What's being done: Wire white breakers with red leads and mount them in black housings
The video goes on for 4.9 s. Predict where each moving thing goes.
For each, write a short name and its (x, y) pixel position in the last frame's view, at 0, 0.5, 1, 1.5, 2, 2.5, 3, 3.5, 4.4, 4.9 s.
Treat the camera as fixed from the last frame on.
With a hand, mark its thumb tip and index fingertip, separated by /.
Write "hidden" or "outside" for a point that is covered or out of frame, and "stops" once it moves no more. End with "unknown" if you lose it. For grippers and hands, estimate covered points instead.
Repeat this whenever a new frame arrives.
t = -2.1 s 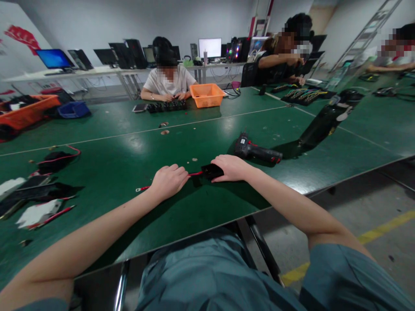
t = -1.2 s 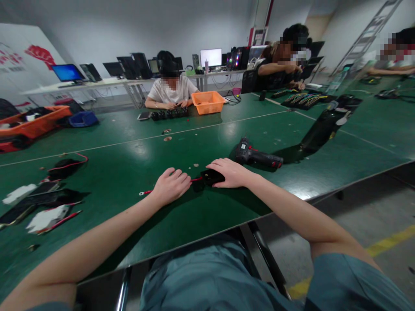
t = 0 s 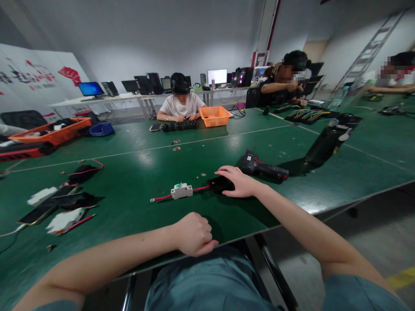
white breaker wired to black housing: (196, 189) (194, 186) (194, 188) (192, 189) (199, 183) (199, 185) (201, 184) (199, 180) (139, 161) (123, 164)
left hand: (215, 241)/(201, 240) (214, 237)/(199, 239) (215, 237)/(199, 239) (214, 236)/(200, 239) (211, 201)/(213, 195) (200, 191)/(208, 181) (198, 188)/(208, 182) (194, 184)/(203, 176) (137, 164)/(137, 159) (128, 165)/(120, 166)
right hand: (224, 191)/(215, 172) (224, 188)/(215, 176) (221, 190)/(213, 177) (227, 171)/(218, 167) (228, 169)/(220, 166) (227, 170)/(221, 168) stops

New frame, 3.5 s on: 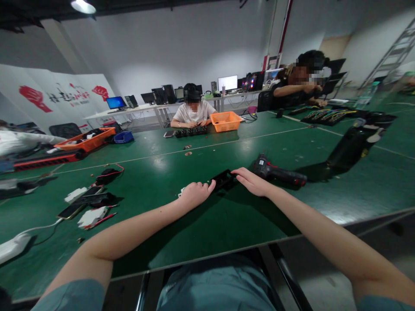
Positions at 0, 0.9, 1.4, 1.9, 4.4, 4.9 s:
white breaker wired to black housing: (210, 185) (154, 167) (141, 169) (140, 171) (143, 168) (145, 168)
left hand: (205, 189)/(214, 181) (153, 170)/(153, 165) (146, 171)/(139, 171) (146, 169)/(139, 168) (145, 174)/(142, 165) (147, 168)/(140, 167)

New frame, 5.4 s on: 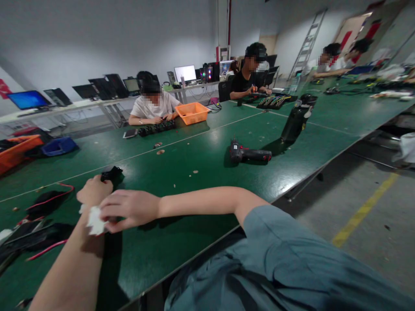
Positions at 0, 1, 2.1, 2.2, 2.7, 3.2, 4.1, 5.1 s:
white breaker wired to black housing: (107, 181) (103, 183) (103, 187) (102, 186) (102, 188) stops
white breaker: (97, 220) (197, 174) (197, 175) (198, 173) (198, 180) (194, 193) stops
right hand: (106, 224)/(103, 222) (205, 179)/(199, 171) (206, 178)/(199, 172) (207, 176)/(199, 171) (201, 186)/(196, 178) (198, 203)/(190, 192) stops

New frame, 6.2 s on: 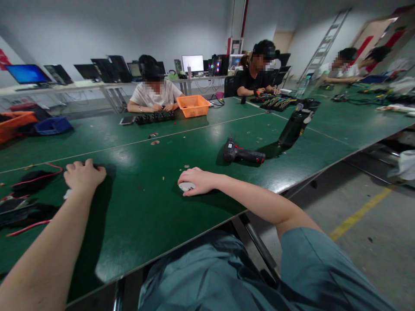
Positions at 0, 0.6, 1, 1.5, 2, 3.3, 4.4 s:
white breaker wired to black housing: (86, 177) (81, 180) (82, 181) (83, 182) (85, 183) (91, 185) (88, 183)
left hand: (103, 167)/(90, 164) (102, 164)/(79, 167) (105, 161)/(85, 168) (99, 186)/(95, 181) (97, 191)/(90, 182) (109, 193)/(112, 182) (101, 200)/(105, 190)

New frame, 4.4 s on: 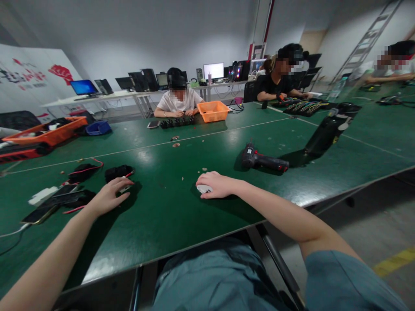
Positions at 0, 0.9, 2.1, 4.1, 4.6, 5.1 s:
black housing: (78, 200) (78, 200) (76, 199) (196, 175) stops
short red lead: hidden hidden (83, 234) (106, 211) (184, 186) (185, 187)
left hand: (130, 194)/(134, 186) (130, 179)/(124, 169) (95, 192)/(64, 193) (110, 215)/(102, 224) (186, 183)/(179, 191) unknown
right hand: (202, 199)/(197, 189) (202, 199)/(197, 189) (207, 196)/(198, 174) stops

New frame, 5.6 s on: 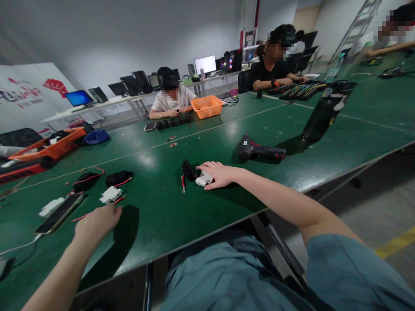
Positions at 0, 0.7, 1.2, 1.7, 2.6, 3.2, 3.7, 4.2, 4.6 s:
white breaker wired to black housing: (115, 187) (115, 187) (115, 187) (115, 187) (115, 187) (93, 207) (70, 234) (74, 236) (70, 235)
white breaker: (204, 179) (210, 173) stops
red lead: (79, 219) (79, 219) hidden hidden (185, 187) stops
right hand: (206, 190)/(196, 169) (211, 183)/(207, 168) (211, 183)/(205, 168) (211, 184)/(206, 168) (210, 184)/(205, 168) (210, 183)/(205, 168) (210, 183)/(205, 168) (210, 183)/(205, 168) (208, 186)/(201, 167)

